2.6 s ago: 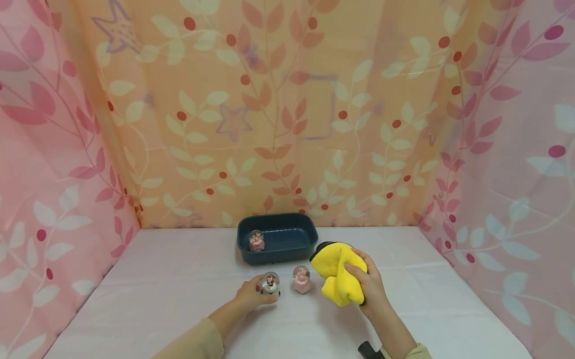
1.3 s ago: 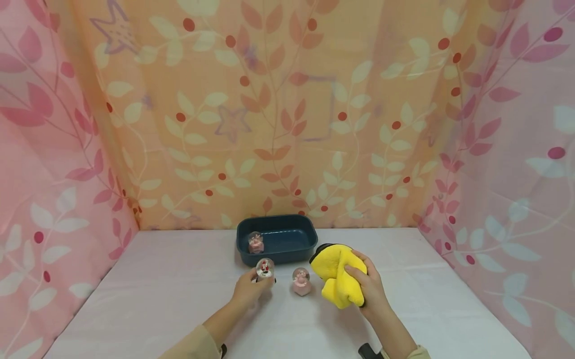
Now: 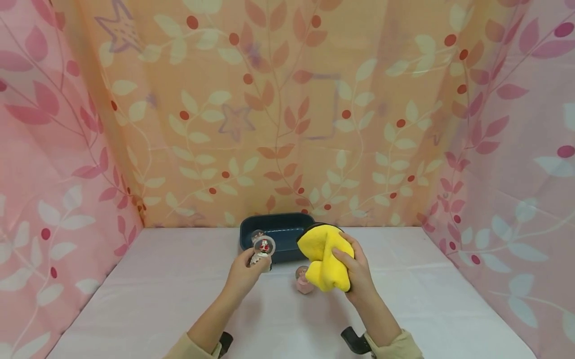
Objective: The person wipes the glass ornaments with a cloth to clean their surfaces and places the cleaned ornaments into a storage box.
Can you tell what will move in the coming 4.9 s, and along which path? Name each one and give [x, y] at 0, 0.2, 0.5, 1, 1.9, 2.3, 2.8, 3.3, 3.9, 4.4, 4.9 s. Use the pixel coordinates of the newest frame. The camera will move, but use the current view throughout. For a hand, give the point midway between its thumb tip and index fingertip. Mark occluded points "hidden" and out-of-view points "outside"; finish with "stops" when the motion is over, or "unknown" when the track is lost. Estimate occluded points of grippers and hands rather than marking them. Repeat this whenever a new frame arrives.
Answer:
glass snow globe with white base: [263, 250] [264, 252] [268, 252] [276, 263] [280, 266] [275, 264] [273, 268] [276, 270] [274, 265] [271, 271] [278, 267]
yellow cleaning cloth: [326, 257] [320, 254] [308, 250] [294, 255] [299, 260] [296, 257] [292, 258] [295, 258] [299, 254] [290, 262] [294, 258]
left hand: [267, 257] [269, 260] [272, 260] [276, 264] [284, 274] [281, 271] [282, 273] [283, 279] [273, 264] stops
right hand: [336, 242] [331, 239] [316, 237] [292, 246] [307, 242] [295, 249] [287, 251] [296, 247] [300, 245] [284, 258] [293, 254]

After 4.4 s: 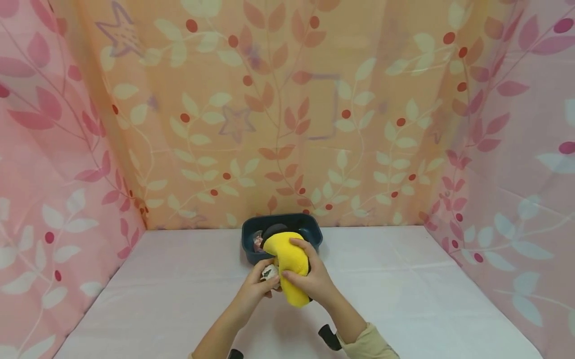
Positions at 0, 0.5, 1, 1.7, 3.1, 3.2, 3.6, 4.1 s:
yellow cleaning cloth: [291, 262] [296, 259] [298, 257] [299, 257] [298, 260] [298, 260] [303, 256] [292, 263]
right hand: [285, 258] [294, 254] [301, 249] [300, 250] [300, 252] [302, 251] [308, 247] [289, 259]

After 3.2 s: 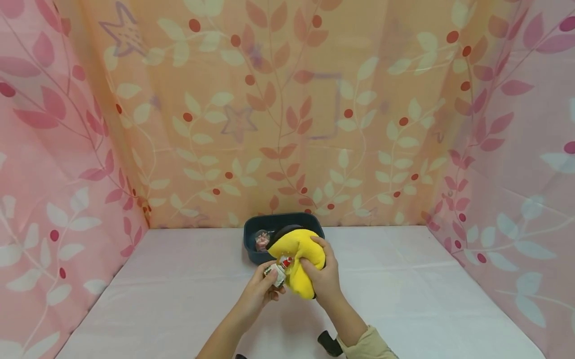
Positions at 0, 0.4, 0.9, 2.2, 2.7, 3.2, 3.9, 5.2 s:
right hand: [304, 250] [310, 246] [291, 258] [310, 248] [291, 260] [293, 258] [306, 247] [295, 255]

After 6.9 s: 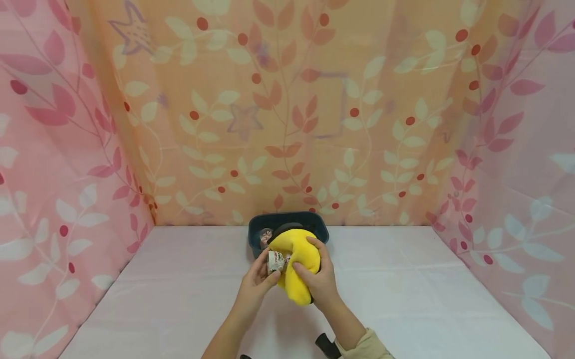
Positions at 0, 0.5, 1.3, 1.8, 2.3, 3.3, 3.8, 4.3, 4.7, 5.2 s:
glass snow globe with white base: [280, 261] [279, 264] [266, 270] [263, 259] [266, 260] [272, 269] [277, 257] [272, 246] stops
yellow cleaning cloth: [298, 261] [299, 262] [302, 263] [304, 264] [307, 259] [291, 260] [299, 249] [295, 243] [290, 247] [296, 248]
left hand: [273, 260] [271, 262] [262, 262] [264, 260] [265, 263] [270, 261] [274, 255] [270, 240] [270, 241] [277, 246]
right hand: [297, 254] [300, 253] [308, 251] [312, 252] [314, 248] [290, 250] [305, 235] [293, 235] [286, 240] [292, 240]

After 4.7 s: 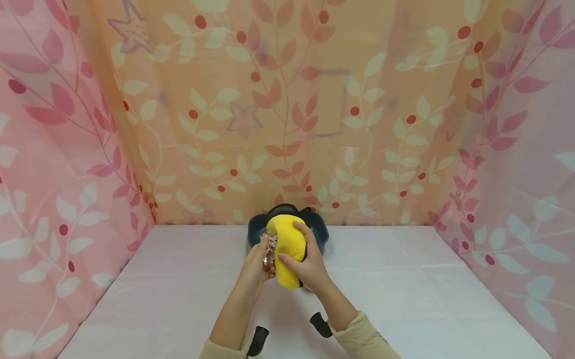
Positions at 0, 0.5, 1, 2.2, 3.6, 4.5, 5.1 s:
glass snow globe with white base: [270, 253] [273, 250] [277, 251] [272, 261] [270, 262] [274, 267] [272, 267]
yellow cleaning cloth: [288, 247] [294, 248] [300, 248] [290, 257] [304, 255] [296, 260] [308, 251]
left hand: [269, 241] [276, 246] [272, 246] [273, 256] [263, 251] [274, 260] [267, 262]
right hand: [284, 240] [291, 240] [303, 237] [288, 252] [306, 249] [296, 256] [311, 245]

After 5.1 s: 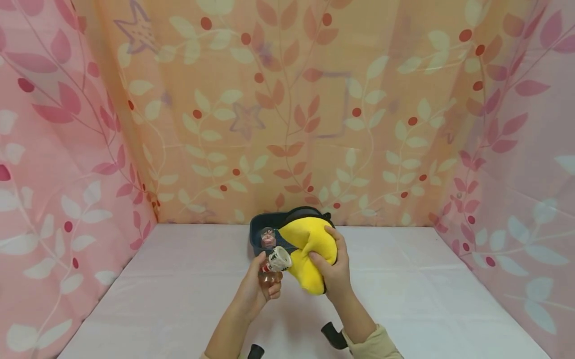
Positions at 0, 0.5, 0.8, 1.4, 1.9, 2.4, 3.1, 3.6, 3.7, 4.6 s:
glass snow globe with white base: [274, 265] [273, 269] [273, 271] [276, 278] [278, 276] [276, 277] [277, 274] stops
yellow cleaning cloth: [310, 250] [291, 264] [293, 264] [291, 267] [299, 262] [293, 266] [297, 264] [295, 267] [292, 267] [301, 260]
left hand: [269, 261] [272, 256] [273, 263] [278, 272] [276, 270] [276, 269] [275, 268] [276, 267] [275, 267] [271, 263]
right hand: [313, 244] [285, 265] [292, 259] [288, 257] [300, 249] [290, 257] [298, 252] [292, 252] [292, 254] [306, 248]

